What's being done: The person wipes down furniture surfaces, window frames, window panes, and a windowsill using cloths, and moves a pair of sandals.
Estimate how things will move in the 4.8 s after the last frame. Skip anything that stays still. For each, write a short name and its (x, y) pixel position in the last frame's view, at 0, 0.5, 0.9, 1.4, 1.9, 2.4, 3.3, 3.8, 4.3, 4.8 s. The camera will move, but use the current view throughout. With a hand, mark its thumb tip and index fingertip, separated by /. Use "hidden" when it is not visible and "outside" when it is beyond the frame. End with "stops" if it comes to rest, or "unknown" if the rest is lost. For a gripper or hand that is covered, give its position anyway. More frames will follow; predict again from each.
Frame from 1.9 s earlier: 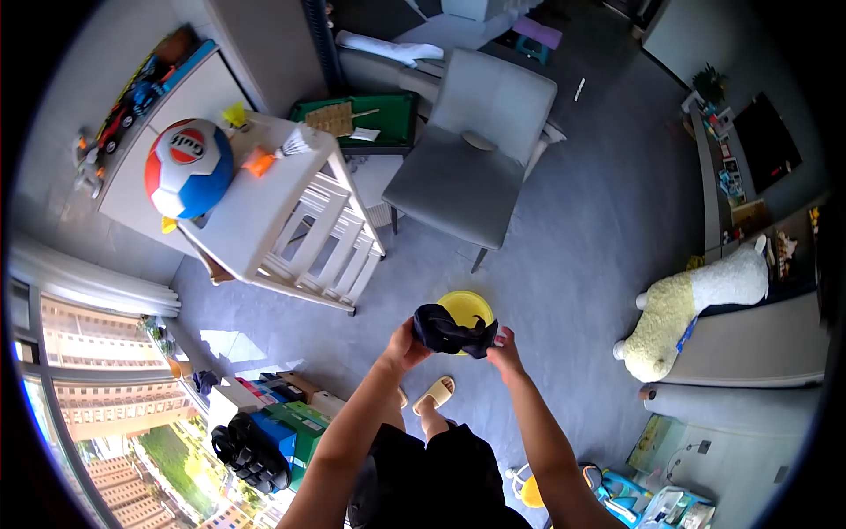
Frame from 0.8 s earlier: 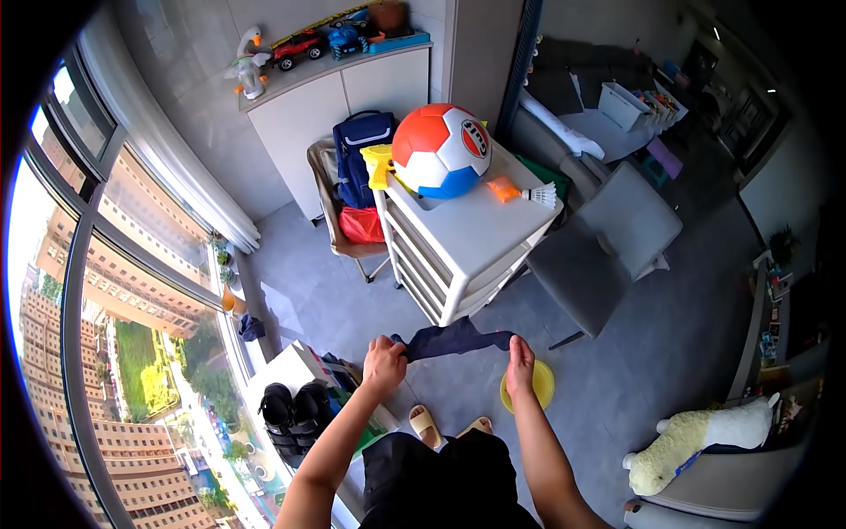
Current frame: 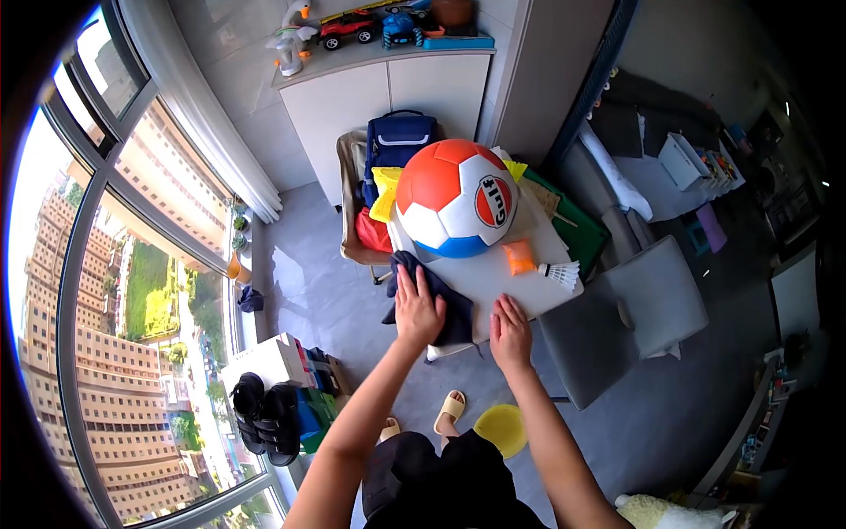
dark navy cloth: (443, 304) (424, 292) (430, 282) (438, 280) (442, 282) (491, 288) (532, 262) (435, 305) (395, 328) (358, 391)
white rolling cart: (478, 280) (478, 280) (478, 280) (478, 280) (478, 280) (476, 276) (461, 284) (472, 279) (449, 289) (416, 320)
white shuttlecock: (562, 274) (562, 274) (555, 274) (515, 199) (528, 186) stops
orange beanbag: (520, 257) (520, 257) (520, 257) (520, 257) (488, 229) (463, 233) stops
left hand: (441, 298)/(416, 267) (478, 319)/(465, 283) (465, 325)/(477, 290) (464, 324)/(472, 287) (463, 324)/(472, 284) (548, 303)/(533, 268) (582, 285)/(575, 255) (459, 346)/(459, 318) (378, 309)/(367, 315) (330, 385)/(338, 383)
right hand: (491, 316)/(497, 303) (492, 321)/(496, 297) (548, 289)/(563, 267) (509, 216)/(518, 193) (507, 227)/(512, 201) (569, 238)/(552, 237) (597, 257)/(567, 259) (565, 265)/(560, 259) (536, 301)/(535, 293) (503, 318)/(502, 309)

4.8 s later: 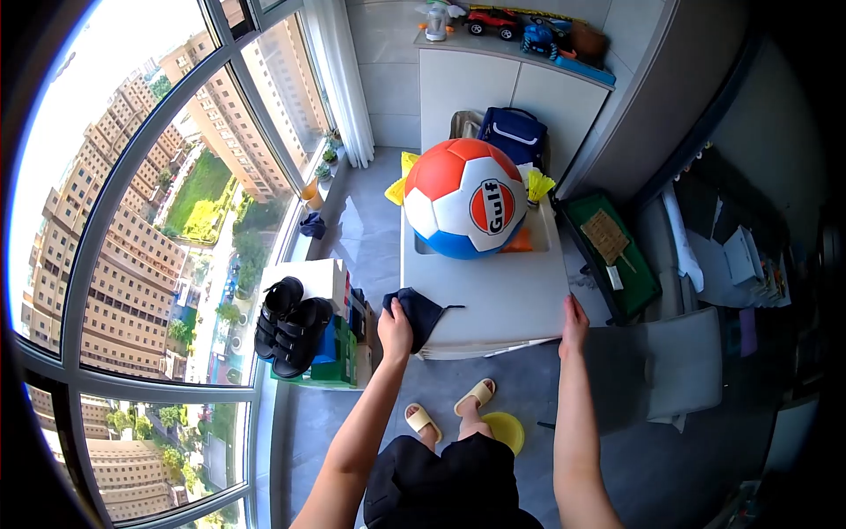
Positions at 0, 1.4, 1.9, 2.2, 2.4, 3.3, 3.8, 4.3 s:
dark navy cloth: (416, 315) (332, 259) (318, 207) (310, 171) (308, 151) (326, 100) (340, 79) (347, 67)
white rolling cart: (482, 284) (382, 208) (359, 170) (353, 141) (352, 127) (362, 81) (369, 62) (375, 55)
left hand: (395, 297)/(399, 302) (318, 245)/(322, 251) (302, 196)/(308, 209) (298, 160)/(301, 172) (296, 141)/(298, 152) (317, 98)/(310, 93) (333, 76)/(326, 72) (340, 65)/(333, 61)
right hand: (570, 296)/(568, 292) (445, 178)/(444, 177) (418, 139)/(419, 140) (411, 123)/(412, 126) (407, 116)/(409, 118) (398, 82)/(403, 85) (401, 66)/(407, 71) (407, 60)/(406, 71)

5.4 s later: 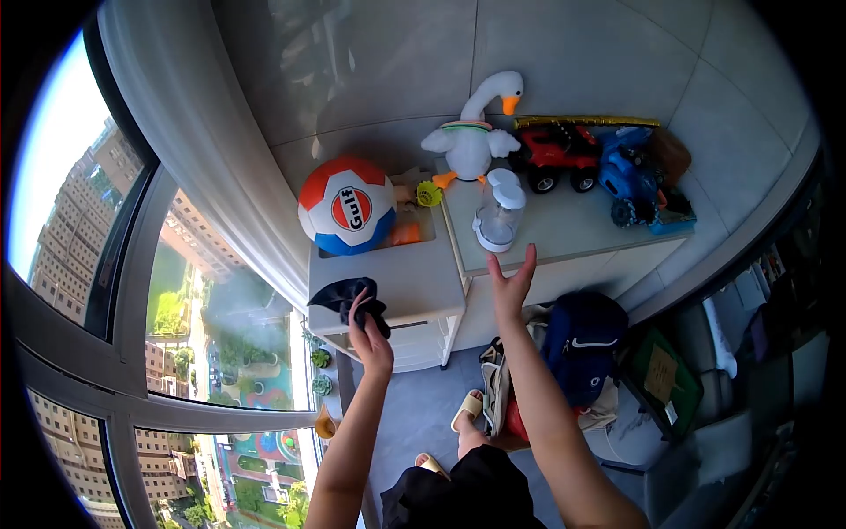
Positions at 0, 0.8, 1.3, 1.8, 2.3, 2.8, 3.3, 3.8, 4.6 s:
dark navy cloth: (350, 300) (525, 219) (579, 211) (479, 216) (475, 228) (429, 274) (408, 276) (319, 313) (210, 416)
clear container with white lid: (498, 212) (617, 241) (635, 263) (559, 200) (541, 190) stops
left hand: (366, 313)/(369, 296) (564, 234)/(551, 210) (607, 239)/(606, 214) (498, 240)/(503, 218) (502, 263)/(498, 236) (412, 265)/(395, 246) (437, 294)/(432, 269) (348, 324)/(334, 306) (220, 423)/(192, 420)
right hand: (489, 257)/(531, 245) (602, 248)/(626, 248) (618, 268)/(642, 271) (545, 212)/(575, 200) (539, 216)/(564, 197) (491, 254)/(495, 238) (453, 297)/(452, 282) (439, 299)/(436, 280) (253, 362)/(237, 353)

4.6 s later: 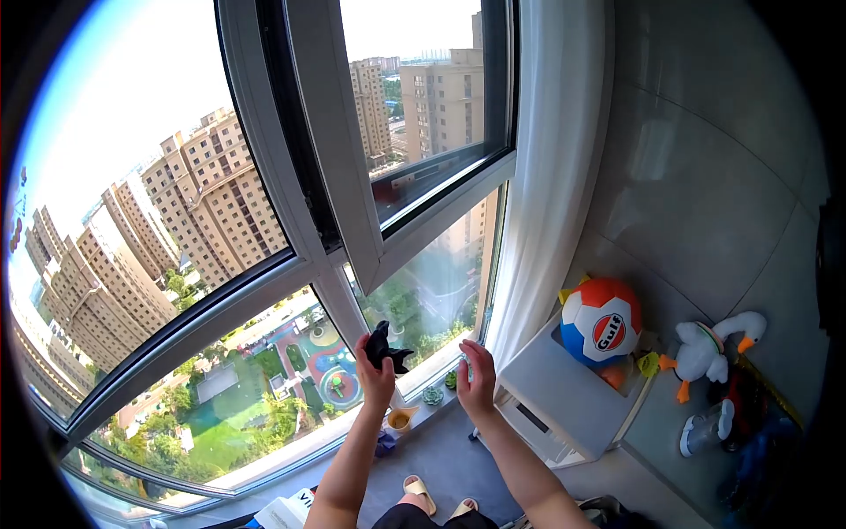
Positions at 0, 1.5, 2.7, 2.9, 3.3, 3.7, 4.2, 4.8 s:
dark navy cloth: (383, 349) (539, 334) (207, 319) (213, 329) (374, 236) (456, 197) (444, 197) (453, 189)
hinged window sash: (423, 112) (595, 140) stops
left hand: (383, 360)/(367, 336) (529, 343)/(536, 314) (219, 331)/(211, 318) (234, 337)/(225, 328) (387, 234)/(387, 214) (469, 191)/(467, 177) (456, 194)/(456, 182) (460, 185)/(456, 170)
right hand: (464, 361)/(463, 346) (603, 328)/(591, 307) (325, 334)/(318, 327) (331, 335)/(325, 327) (466, 297)/(461, 288) (500, 270)/(498, 262) (481, 241)/(479, 235) (484, 246)/(483, 240)

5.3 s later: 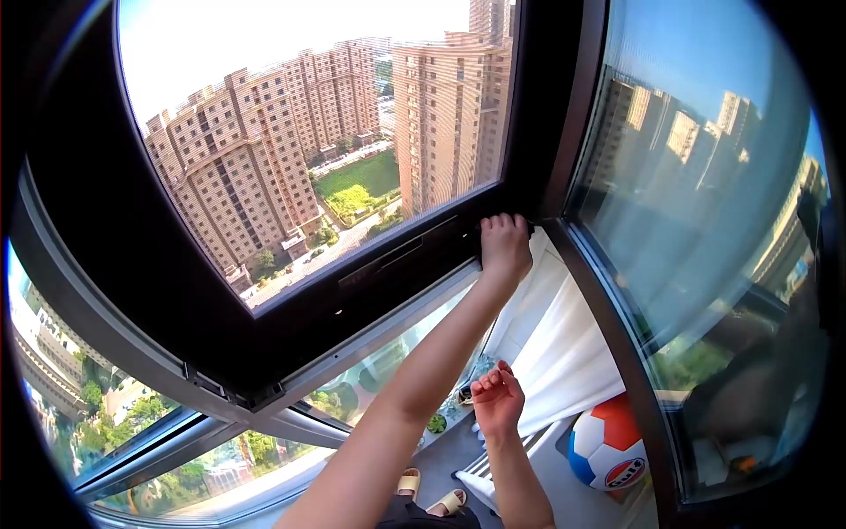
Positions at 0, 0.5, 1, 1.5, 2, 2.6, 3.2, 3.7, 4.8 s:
dark navy cloth: (506, 230) (297, 373) (486, 315) (566, 233) (569, 245) (640, 393) (668, 492) (665, 491) (735, 497)
hinged window sash: (701, 251) (701, 251) (701, 251) (701, 251) (701, 251) (701, 251) (759, 322) (757, 327) (774, 277)
left hand: (517, 242)/(512, 224) (303, 385)/(282, 353) (468, 325)/(457, 289) (566, 250)/(556, 211) (563, 262)/(560, 218) (630, 418)/(648, 394) (663, 519)/(680, 500) (659, 511)/(675, 496) unknown
right hand: (503, 372)/(502, 363) (430, 372)/(428, 361) (513, 389)/(511, 378) (574, 401)/(577, 392) (561, 417)/(566, 405) (607, 474)/(609, 468) (691, 511)/(694, 496) (681, 516)/(683, 508) (689, 506)/(687, 500)

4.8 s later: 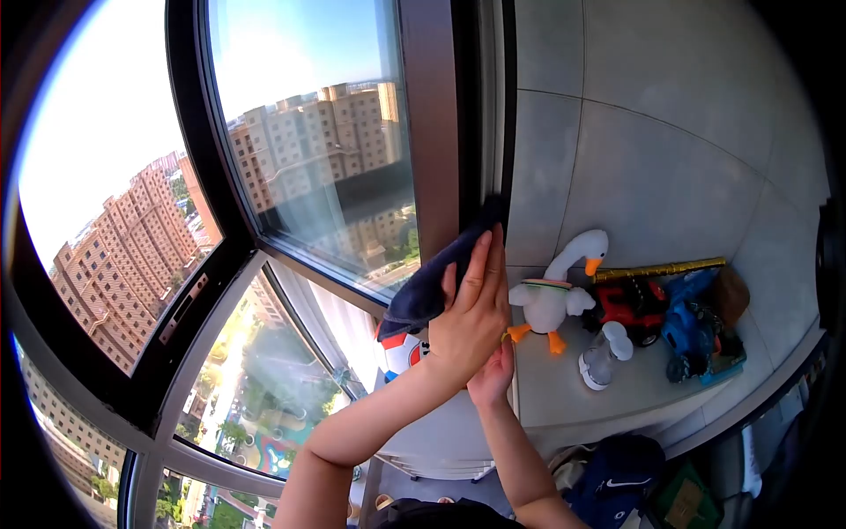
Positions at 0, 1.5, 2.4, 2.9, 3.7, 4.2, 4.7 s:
dark navy cloth: (434, 283) (140, 497) (152, 474) hidden outside outside outside
hinged window sash: (344, 152) (256, 234) (256, 234) (256, 234) hidden hidden hidden
left hand: (490, 288)/(492, 248) (149, 487)/(137, 481) (163, 466)/(152, 455) unknown
right hand: (507, 336)/(489, 333) (241, 486)/(230, 486) (223, 505)/(216, 502) (231, 521)/(226, 520) outside outside outside

